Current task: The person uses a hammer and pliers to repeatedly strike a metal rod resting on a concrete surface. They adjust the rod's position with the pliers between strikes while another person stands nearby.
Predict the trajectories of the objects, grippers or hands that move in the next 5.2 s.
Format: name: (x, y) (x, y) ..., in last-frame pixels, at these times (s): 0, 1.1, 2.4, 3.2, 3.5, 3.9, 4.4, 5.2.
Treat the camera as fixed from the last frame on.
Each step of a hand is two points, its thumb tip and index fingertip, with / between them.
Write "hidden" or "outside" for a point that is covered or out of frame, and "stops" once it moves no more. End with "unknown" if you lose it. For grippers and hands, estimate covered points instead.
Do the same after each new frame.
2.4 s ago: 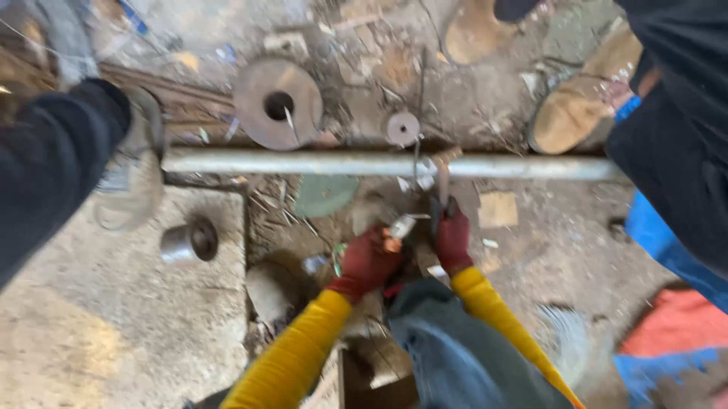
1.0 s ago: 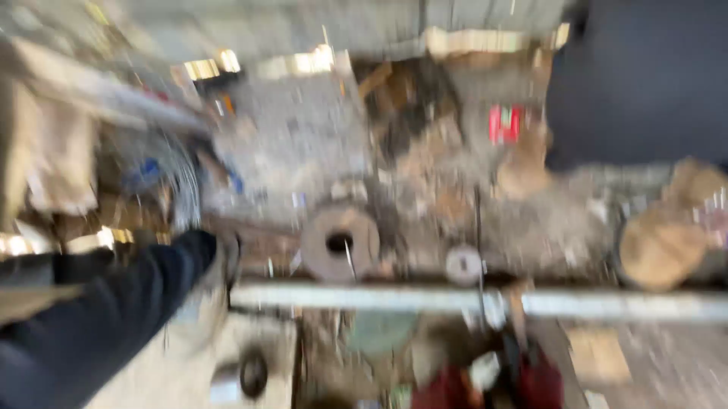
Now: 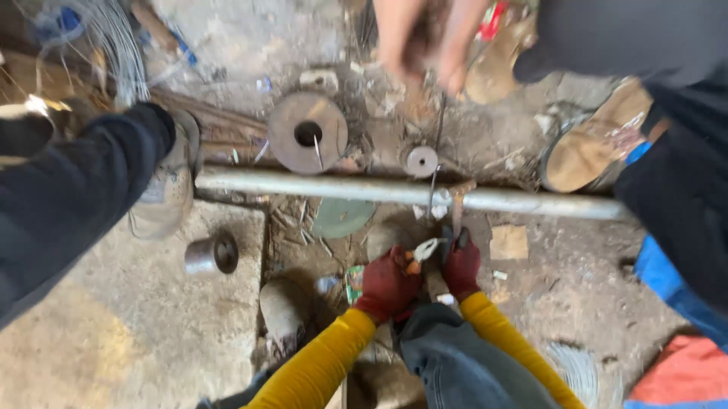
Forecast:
rusty metal hammer: (457, 210) (472, 217) (491, 181) (470, 201) (471, 198) (468, 197) stops
pliers with orange and gray handles: (417, 259) (397, 191) (425, 246) (408, 178) (407, 176) (411, 176) stops
left hand: (420, 270)/(406, 261) (392, 204)/(381, 202) (435, 261)/(425, 260) (401, 185)/(392, 183) (401, 183)/(390, 182) (402, 189)/(393, 178) (401, 171)/(397, 165) (397, 177)/(392, 168)
right hand: (451, 235)/(458, 239) (467, 243)/(454, 246) (455, 219)/(454, 211) (460, 223)/(449, 228) (462, 220)/(452, 225) (461, 225)/(452, 231) (483, 236)/(459, 241) (465, 224)/(445, 241)

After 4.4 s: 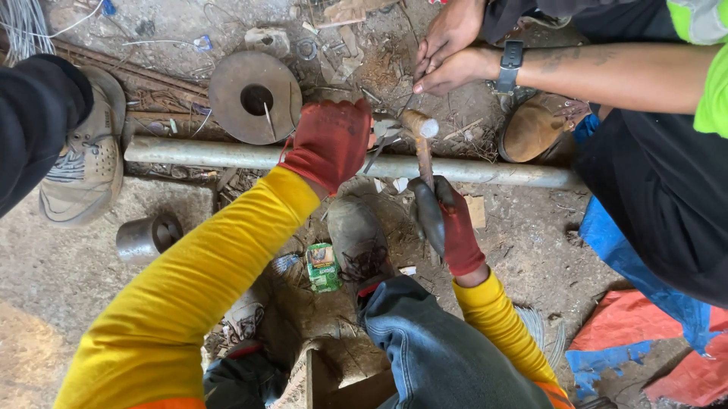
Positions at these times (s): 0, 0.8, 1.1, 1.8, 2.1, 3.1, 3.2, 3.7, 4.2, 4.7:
pliers with orange and gray handles: (375, 132) (373, 135) (364, 133) (363, 139) (354, 151) (364, 135) (368, 131) (375, 133) (371, 132) (360, 140)
left hand: (358, 130)/(353, 123) (353, 136)/(348, 126) (356, 145)/(343, 137) (355, 151)/(344, 148) (350, 165)/(343, 163) (357, 150)/(346, 141) (352, 146)/(345, 135) (352, 131)/(352, 117) (354, 142)/(348, 124) (361, 152)/(356, 158)
right hand: (444, 195)/(420, 201) (426, 184)/(406, 203) (427, 180)/(404, 197) (414, 171)/(407, 194) (417, 167)/(411, 193) (415, 173)/(413, 200) (420, 173)/(413, 199) (431, 182)/(406, 200) (433, 185)/(412, 206) (425, 173)/(410, 193)

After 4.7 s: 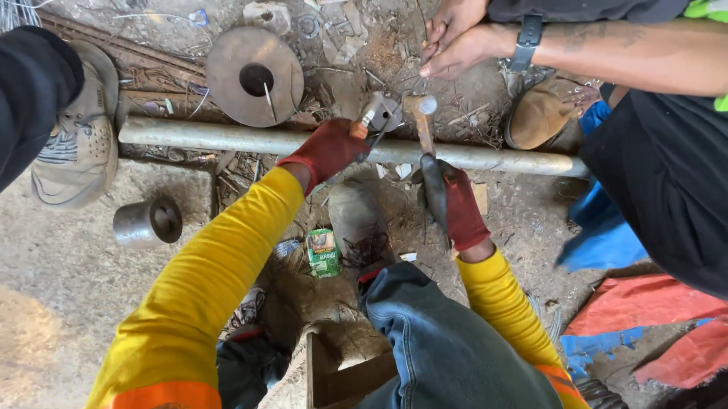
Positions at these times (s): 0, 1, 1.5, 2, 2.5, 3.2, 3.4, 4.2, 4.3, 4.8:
rusty metal hammer: (424, 132) (442, 131) (453, 126) (448, 134) (440, 144) (443, 151) (476, 175) (440, 147) (440, 149) (447, 161)
pliers with orange and gray handles: (365, 122) (378, 154) (381, 183) (361, 132) (365, 125) (376, 126) (377, 126) (366, 125) (366, 127) (378, 126)
left hand: (366, 134)/(360, 141) (377, 170)/(368, 164) (380, 200)/(370, 193) (360, 150)/(348, 144) (356, 137)/(348, 126) (368, 134)/(352, 118) (368, 134)/(351, 121) (362, 138)/(351, 133) (362, 139)/(349, 135) (358, 127)/(349, 120)
right hand: (432, 157)/(416, 177) (415, 162)/(415, 160) (416, 170)/(421, 168) (429, 164)/(420, 167) (425, 176)/(419, 178) (454, 203)/(444, 201) (458, 186)/(452, 178) (440, 175)/(423, 188) (440, 177)/(425, 188) (438, 185)/(422, 189)

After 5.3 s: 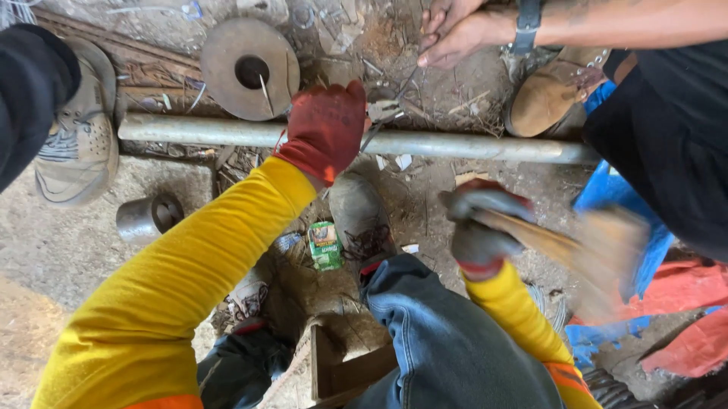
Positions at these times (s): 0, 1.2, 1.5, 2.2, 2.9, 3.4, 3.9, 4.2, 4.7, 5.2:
rusty metal hammer: (557, 247) (414, 118) (414, 120) (429, 135) (455, 120) (440, 124) (437, 152) (456, 130) (428, 133) (446, 136)
pliers with orange and gray handles: (374, 114) (350, 118) (357, 119) (363, 119) (367, 115) (356, 115) (346, 151) (382, 196) (373, 196) (359, 123)
left hand: (359, 114)/(346, 101) (350, 135)/(343, 132) (353, 130)/(341, 126) (348, 134)/(339, 116) (361, 130)/(341, 115) (359, 142)/(351, 137) (358, 179)/(350, 175) (391, 222)/(382, 211) (386, 216)/(372, 205) (355, 131)/(343, 128)
right hand: (518, 237)/(462, 208) (410, 136)/(407, 161) (412, 138)/(410, 162) (426, 159)/(422, 176) (442, 159)/(430, 171) (446, 162)/(417, 177) (423, 175)/(416, 182) (414, 170)/(415, 170) (402, 179)/(402, 173) (423, 169)/(422, 166)

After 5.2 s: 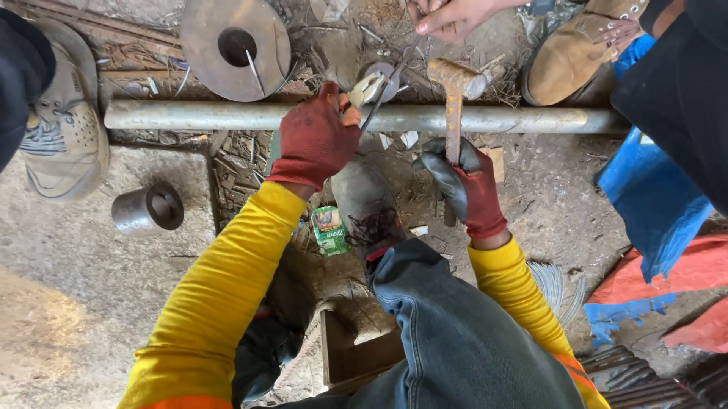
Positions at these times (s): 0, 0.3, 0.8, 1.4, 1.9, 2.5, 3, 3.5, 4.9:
rusty metal hammer: (454, 114) (456, 111) (436, 116) (438, 107) (438, 106) (439, 110) (437, 110) (433, 108) hidden
pliers with orange and gray handles: (356, 102) (359, 101) (360, 98) (330, 102) (357, 103) (356, 101) (358, 100) (373, 92) (66, 234)
left hand: (352, 112)/(339, 108) (353, 118)/(338, 102) (351, 121)/(336, 100) (330, 113)/(322, 108) (349, 121)/(340, 108) (357, 113)/(338, 102) (350, 118)/(335, 100) (362, 98)/(345, 84) (99, 232)/(82, 247)
right hand: (428, 152)/(428, 149) (430, 151)/(431, 149) (430, 149)/(423, 159) (435, 135)/(430, 156) (441, 135)/(424, 155) (441, 142)/(426, 159) (440, 144)/(425, 161) (442, 157)/(428, 164) (250, 186)/(241, 174)

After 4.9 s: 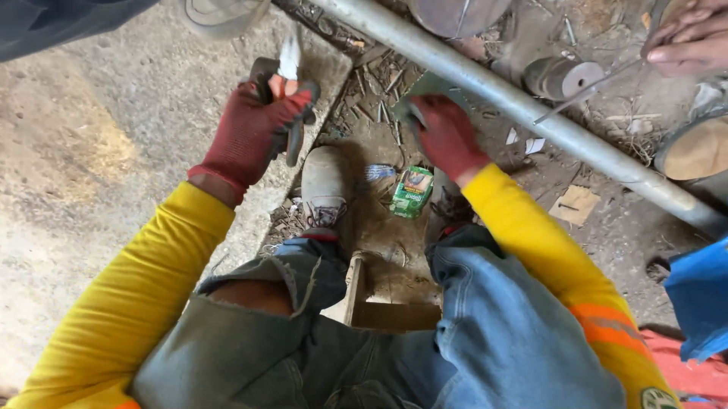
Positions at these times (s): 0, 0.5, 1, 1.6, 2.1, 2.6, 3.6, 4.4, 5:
pliers with orange and gray handles: (286, 80) (267, 80) (308, 89) (416, 124) (491, 151) (490, 159) (516, 158) (513, 155) (498, 157)
small metal nail: hidden hidden hidden (456, 76) (525, 102) (541, 115) (582, 131) (576, 130) (554, 132)
left hand: (310, 94)/(293, 101) (282, 84)/(282, 92) (317, 92)/(303, 116) (400, 130)/(413, 123) (475, 148)/(483, 156) (476, 142)/(487, 135) (524, 178)/(516, 153) (525, 169)/(510, 143) (504, 185)/(487, 167)
right hand: (413, 122)/(409, 106) (383, 130)/(360, 117) (363, 94)/(362, 66) (468, 82)/(483, 49) (561, 123)/(557, 85) (569, 137)/(592, 86) (597, 147)/(669, 85) (599, 148)/(663, 87) (578, 152)/(636, 99)

